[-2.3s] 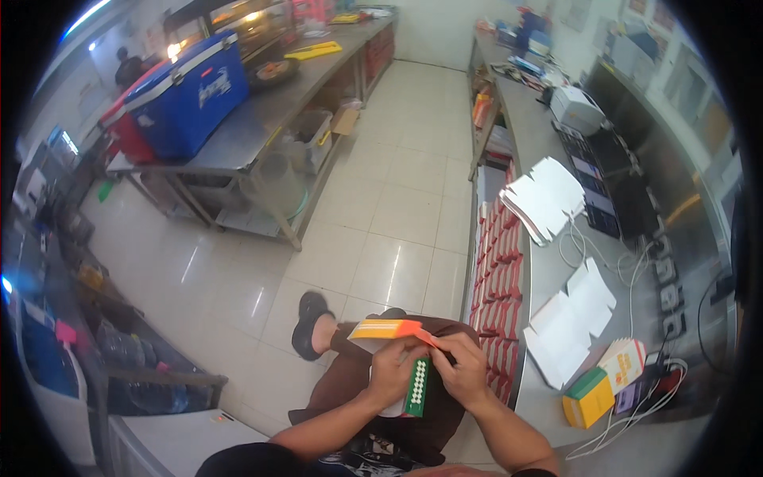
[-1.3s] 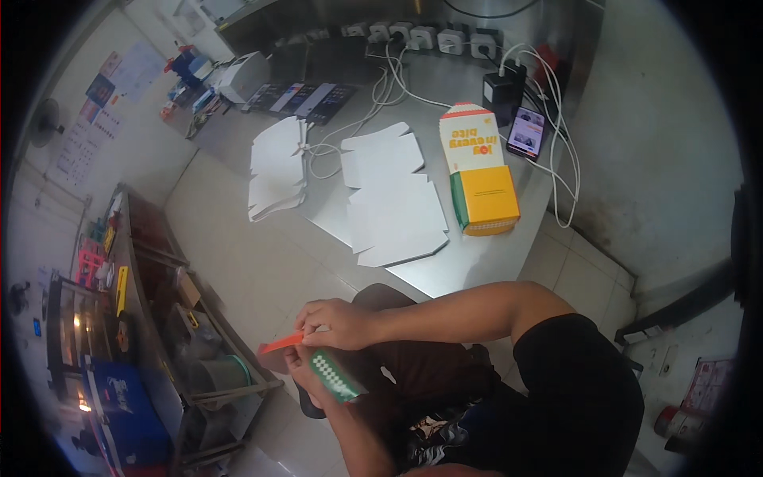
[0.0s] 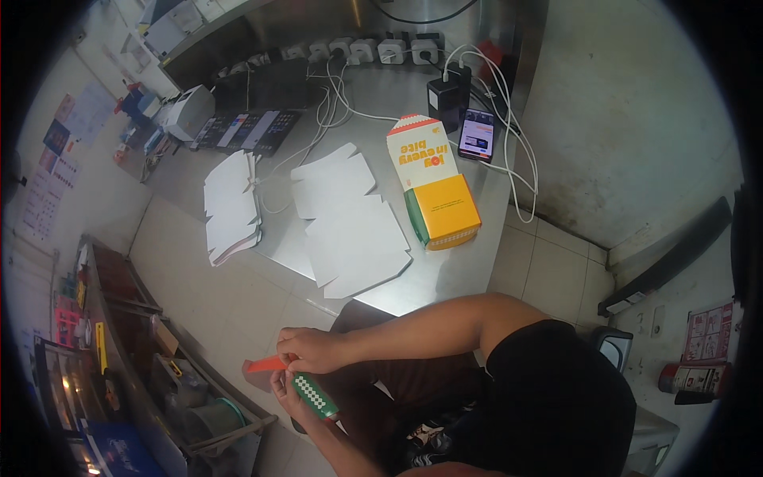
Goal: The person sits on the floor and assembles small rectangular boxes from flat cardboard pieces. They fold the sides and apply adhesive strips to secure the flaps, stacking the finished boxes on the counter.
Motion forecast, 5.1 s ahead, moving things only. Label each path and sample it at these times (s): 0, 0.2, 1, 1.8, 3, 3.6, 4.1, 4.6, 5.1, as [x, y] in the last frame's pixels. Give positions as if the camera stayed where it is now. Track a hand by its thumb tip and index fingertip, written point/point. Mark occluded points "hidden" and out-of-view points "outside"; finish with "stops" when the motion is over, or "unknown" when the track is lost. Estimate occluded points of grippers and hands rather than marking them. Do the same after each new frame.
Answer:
yellow, green and orange cardboard box: [298, 383] [308, 384] [314, 382] [310, 373] [288, 375] [284, 371] [279, 370] [324, 368] [340, 379]
left hand: [283, 373]/[280, 366] [292, 370]/[285, 362] [278, 375]/[280, 364] [289, 361]/[293, 358] [280, 370]/[276, 363] [287, 367]/[282, 364] [296, 376]/[285, 374] [306, 399]/[309, 400] [280, 375]/[296, 360]
right hand: [295, 367]/[290, 361] [302, 370]/[287, 359] [300, 372]/[289, 368] [290, 355]/[288, 352] [294, 365]/[289, 365] [294, 362]/[292, 359] [295, 353]/[285, 337] [306, 332]/[300, 321] [289, 339]/[297, 356]

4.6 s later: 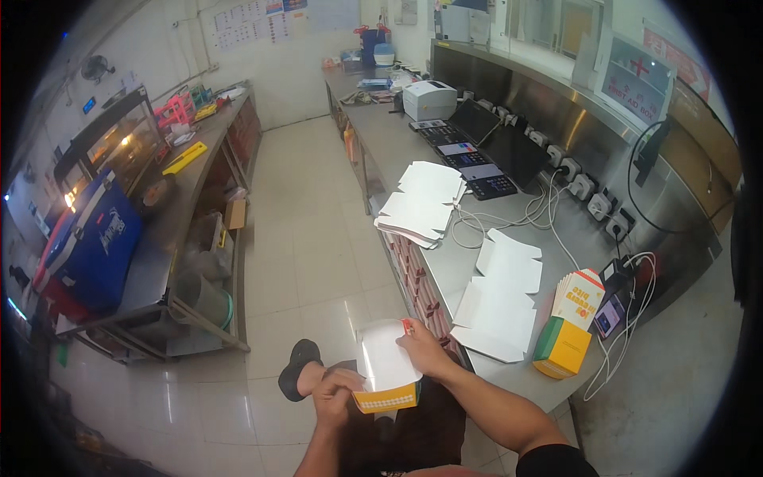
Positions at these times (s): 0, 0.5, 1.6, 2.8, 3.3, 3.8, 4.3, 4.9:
yellow, green and orange cardboard box: [386, 374] [389, 392] [374, 383] [524, 384] [558, 328] [570, 328] stops
flat white-backed printed box blank: [498, 296] [498, 296] [498, 296] [498, 296] [498, 296] [498, 296] [508, 300] [457, 191]
left hand: [349, 382]/[351, 384] [344, 346]/[363, 348] [363, 367]/[353, 354] [516, 354]/[514, 339] [554, 318]/[538, 306] [530, 339]/[531, 310] [487, 343]/[494, 324] [417, 254]/[415, 240]
right hand: [397, 339]/[395, 326] [391, 333]/[376, 347] [375, 359]/[373, 354] [574, 364]/[562, 341] [564, 317]/[572, 313] [588, 324]/[590, 318] [510, 386]/[505, 387] [507, 383]/[504, 385]

